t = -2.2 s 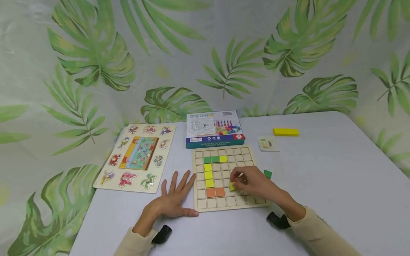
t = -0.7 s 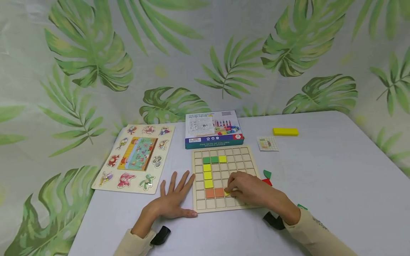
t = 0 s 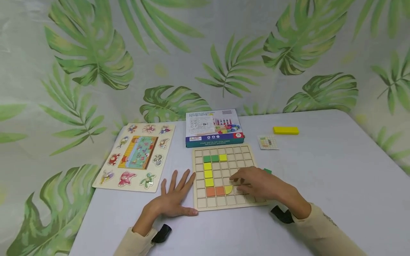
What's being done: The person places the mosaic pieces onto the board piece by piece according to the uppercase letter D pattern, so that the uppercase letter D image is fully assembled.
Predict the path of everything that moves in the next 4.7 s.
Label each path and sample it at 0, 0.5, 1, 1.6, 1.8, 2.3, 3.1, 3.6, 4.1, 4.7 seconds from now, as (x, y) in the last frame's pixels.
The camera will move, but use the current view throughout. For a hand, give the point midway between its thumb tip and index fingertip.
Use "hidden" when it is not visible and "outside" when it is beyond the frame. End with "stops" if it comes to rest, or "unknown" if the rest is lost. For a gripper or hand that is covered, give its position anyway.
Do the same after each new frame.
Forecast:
green quarter-circle tile: (268, 171) (268, 171) (268, 171) (267, 172) (268, 172) (268, 171) (266, 167) (256, 170) (243, 169) (239, 171)
right hand: (236, 184) (254, 176) (266, 172) (268, 173) (268, 172) (269, 172) (267, 170) (257, 172) (243, 172) (238, 174)

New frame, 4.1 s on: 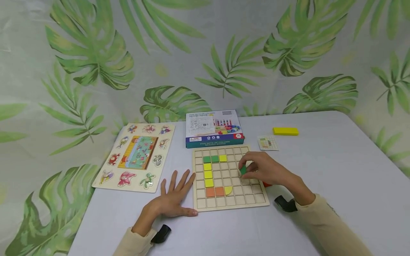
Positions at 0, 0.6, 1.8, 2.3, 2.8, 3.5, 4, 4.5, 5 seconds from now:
green quarter-circle tile: (243, 170) (239, 172) (235, 180) stops
right hand: (243, 173) (238, 175) (238, 178) (237, 181) (236, 181) (238, 179) (253, 178) (264, 181) (269, 181)

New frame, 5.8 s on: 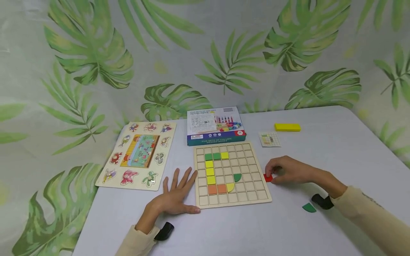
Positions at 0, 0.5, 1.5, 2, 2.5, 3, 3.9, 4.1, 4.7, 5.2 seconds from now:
red square tile: (268, 178) (265, 171) (235, 169) stops
green quarter-circle tile: (309, 208) (309, 208) (309, 208) (309, 208) (309, 208) (309, 208) (299, 200) (294, 196) (282, 184) (257, 163)
right hand: (271, 179) (268, 172) (240, 170) (241, 171) (273, 184) (305, 199) (300, 196) (296, 191) (282, 185) (258, 164)

